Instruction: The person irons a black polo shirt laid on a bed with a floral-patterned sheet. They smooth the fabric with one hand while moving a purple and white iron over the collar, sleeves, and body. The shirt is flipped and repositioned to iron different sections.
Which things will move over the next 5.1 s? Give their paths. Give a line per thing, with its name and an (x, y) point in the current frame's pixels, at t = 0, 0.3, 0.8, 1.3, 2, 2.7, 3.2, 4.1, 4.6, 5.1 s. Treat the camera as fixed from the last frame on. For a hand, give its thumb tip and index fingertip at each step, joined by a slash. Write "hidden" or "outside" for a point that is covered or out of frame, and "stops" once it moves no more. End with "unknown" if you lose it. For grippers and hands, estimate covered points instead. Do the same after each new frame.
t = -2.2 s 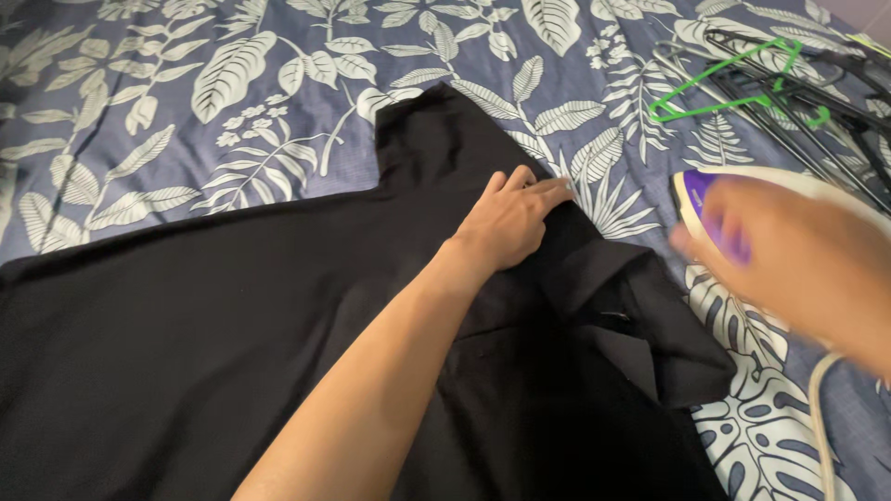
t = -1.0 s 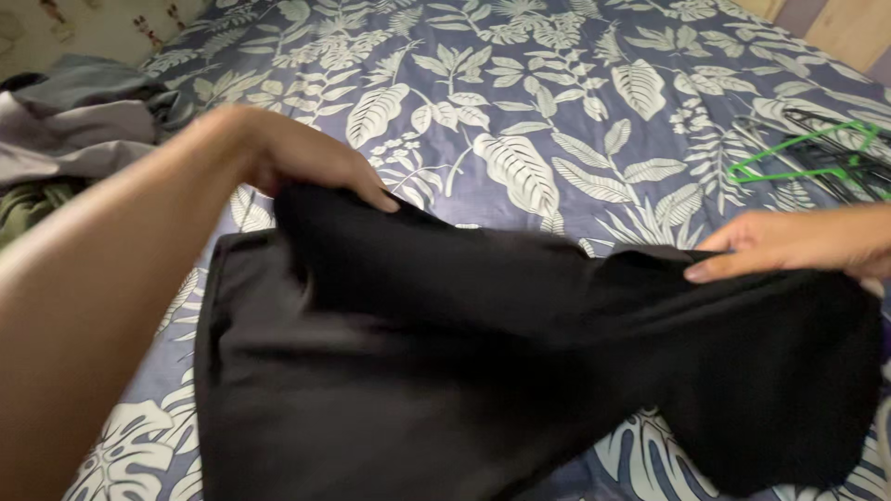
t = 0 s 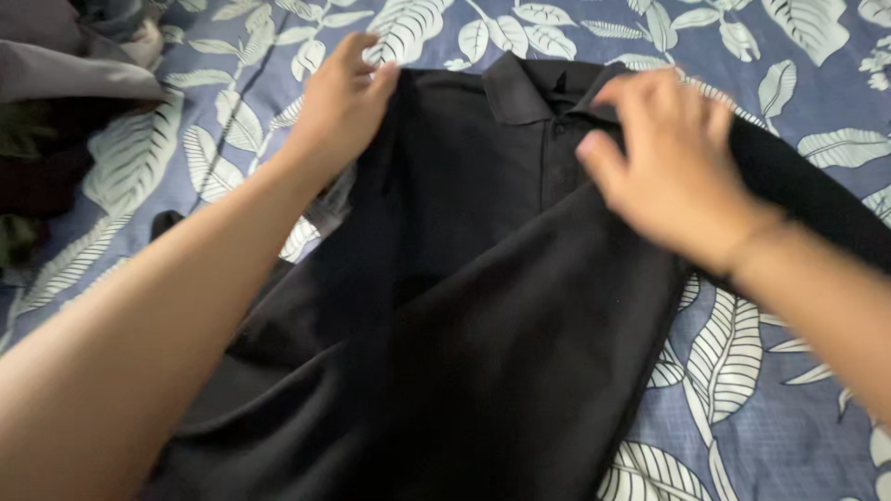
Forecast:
black polo shirt: (480, 299) (465, 317) (470, 339) (541, 359) (554, 343) (546, 315) (547, 295) (511, 283) (552, 292) (552, 292)
left hand: (394, 65)/(377, 36) (226, 268)/(240, 254) (187, 370)/(181, 339) outside (291, 222)/(263, 223) (296, 157)/(272, 140) (425, 120)/(418, 105) (798, 324)/(775, 277) (666, 190)/(663, 186) (400, 148)/(380, 110)
right hand: (583, 153)/(607, 108) outside outside outside/(813, 455) (769, 221)/(787, 194) (720, 162)/(761, 137) (627, 121)/(638, 111) (813, 173)/(837, 158) (774, 160)/(784, 120) (621, 155)/(644, 121)

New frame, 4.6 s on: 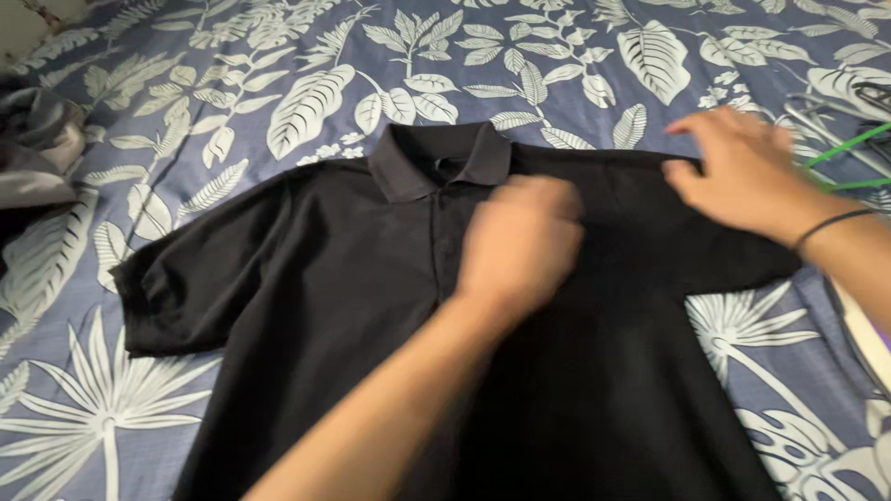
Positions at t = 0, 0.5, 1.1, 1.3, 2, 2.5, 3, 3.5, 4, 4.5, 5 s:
black polo shirt: (487, 348) (487, 348) (461, 319) (454, 321) (467, 351) stops
left hand: (560, 224)/(559, 220) (286, 208)/(260, 168) (104, 254)/(89, 249) (91, 258)/(54, 251) (227, 283)/(168, 232) (182, 347)/(156, 313) (141, 326)/(118, 305) (297, 256)/(276, 215) (441, 281)/(426, 226) (439, 282)/(415, 226) (446, 311)/(445, 256)
right hand: (668, 176)/(671, 136) (521, 187)/(540, 150) (207, 301)/(213, 241) (198, 319)/(211, 259) (274, 241)/(289, 185) (194, 321)/(174, 290) (165, 303)/(156, 261) (322, 253)/(315, 217) (455, 264)/(446, 214) (490, 298)/(492, 254) unknown

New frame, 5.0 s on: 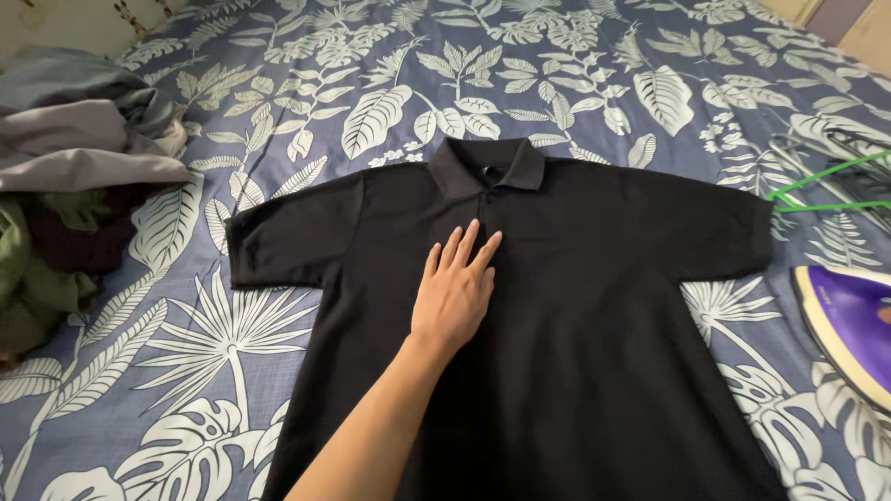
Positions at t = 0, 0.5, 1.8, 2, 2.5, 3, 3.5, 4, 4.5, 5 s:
purple and white iron: (849, 327) (787, 279) (454, 276) (433, 252) (413, 215) (385, 264) (369, 226) (319, 263) (266, 248) (260, 269)
left hand: (492, 271)/(494, 228) (410, 277)/(395, 239) (390, 239)/(379, 206) (358, 235)/(337, 201) (350, 236)/(328, 204) (278, 248)/(258, 217) (233, 248)/(218, 251) (221, 248)/(212, 247) (217, 255)/(206, 231) (215, 261)/(191, 230)

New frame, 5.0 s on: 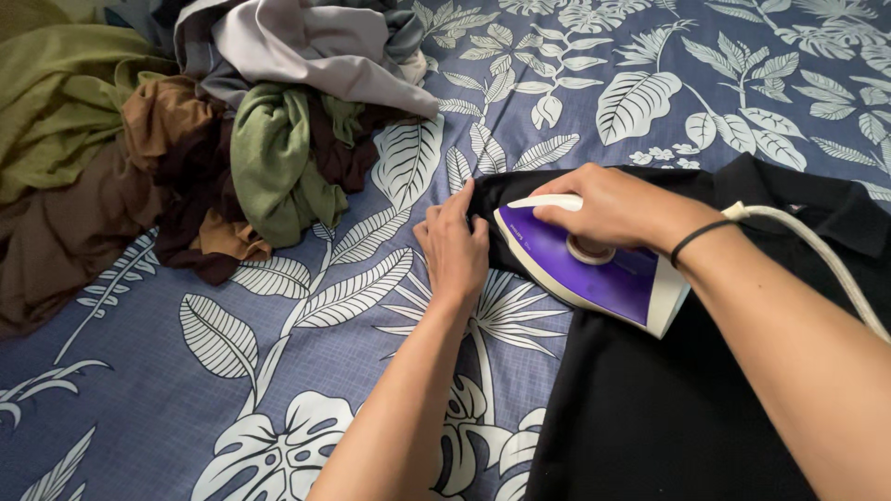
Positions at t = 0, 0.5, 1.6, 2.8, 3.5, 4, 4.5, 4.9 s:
purple and white iron: (599, 262) (551, 232) (600, 250) (581, 260) (568, 237) (568, 235) (541, 233) (575, 247)
left hand: (481, 220)/(468, 181) (482, 217)/(472, 180) (479, 253)/(460, 238) (462, 255)/(448, 214) (478, 262)/(480, 225) (482, 262)/(472, 220) (478, 269)/(482, 221) (501, 260)/(492, 226)
right hand: (542, 213)/(537, 202) (508, 176)/(522, 174) (548, 214)/(591, 224) (521, 237)/(572, 240) (513, 193)/(569, 191) (513, 193)/(569, 205) (492, 183)/(542, 179) (526, 201)/(574, 193)

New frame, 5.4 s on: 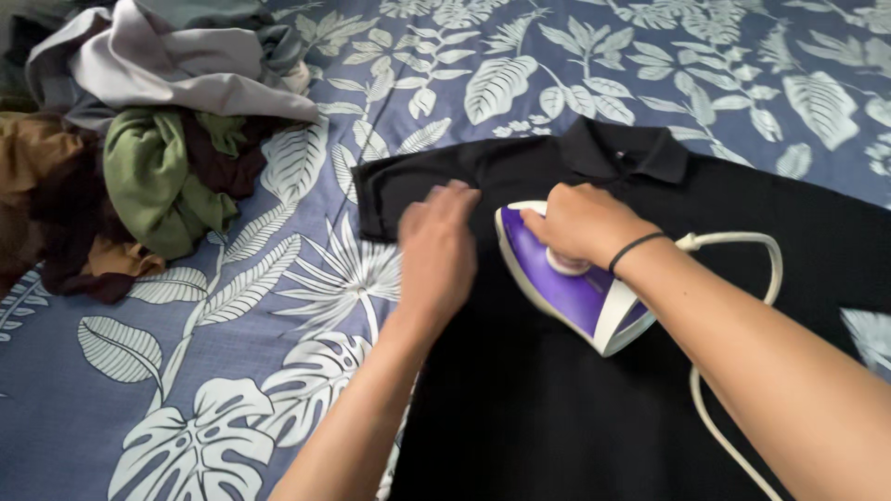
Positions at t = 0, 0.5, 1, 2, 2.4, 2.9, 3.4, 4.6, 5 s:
purple and white iron: (571, 276) (566, 281) (544, 218) (748, 348) (729, 293) (688, 250) (693, 281) (783, 285) (727, 216)
left hand: (462, 237)/(468, 197) (493, 249)/(489, 207) (499, 244)/(491, 204) (542, 257)/(558, 208) (619, 271)/(627, 233) (615, 269)/(620, 235) (609, 269)/(615, 234) (673, 236)/(674, 195) (658, 233)/(656, 192)
right hand: (522, 215)/(561, 225) (540, 224)/(546, 210) (534, 170)/(536, 167) (699, 280)/(685, 253) (694, 235)/(690, 215) (658, 197)/(660, 182) (651, 232)/(648, 213) (756, 226)/(773, 222) (708, 161)/(723, 154)

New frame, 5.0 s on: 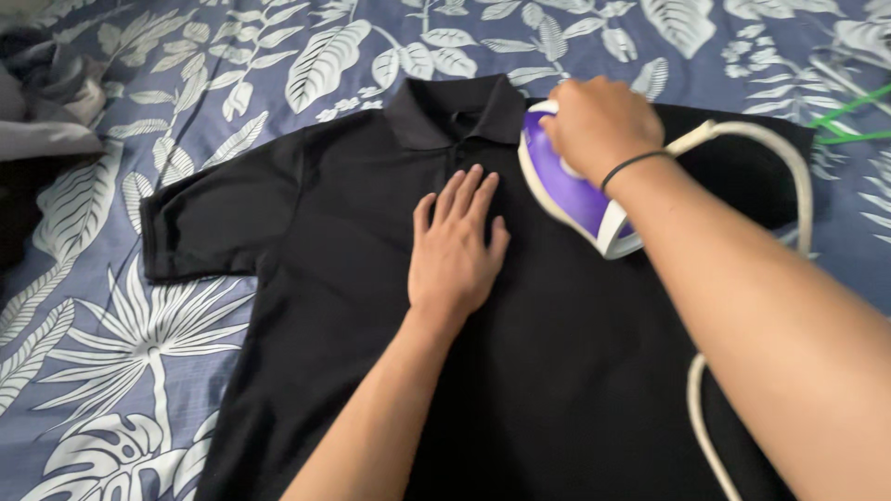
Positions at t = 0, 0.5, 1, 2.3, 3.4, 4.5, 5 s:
purple and white iron: (578, 181) (587, 184) (568, 226) (643, 215) (753, 227) (787, 216) (784, 191)
left hand: (499, 222)/(488, 173) (496, 224)/(476, 170) (492, 221)/(458, 167) (481, 220)/(460, 166) (487, 221)/(470, 168) (699, 265)/(693, 232) (667, 236)/(660, 169)
right hand: (542, 123)/(559, 110) (538, 128)/(548, 120) (516, 166)/(522, 159) (589, 158)/(603, 149) (713, 162)/(732, 153) (756, 149)/(784, 141) (732, 132)/(738, 130)

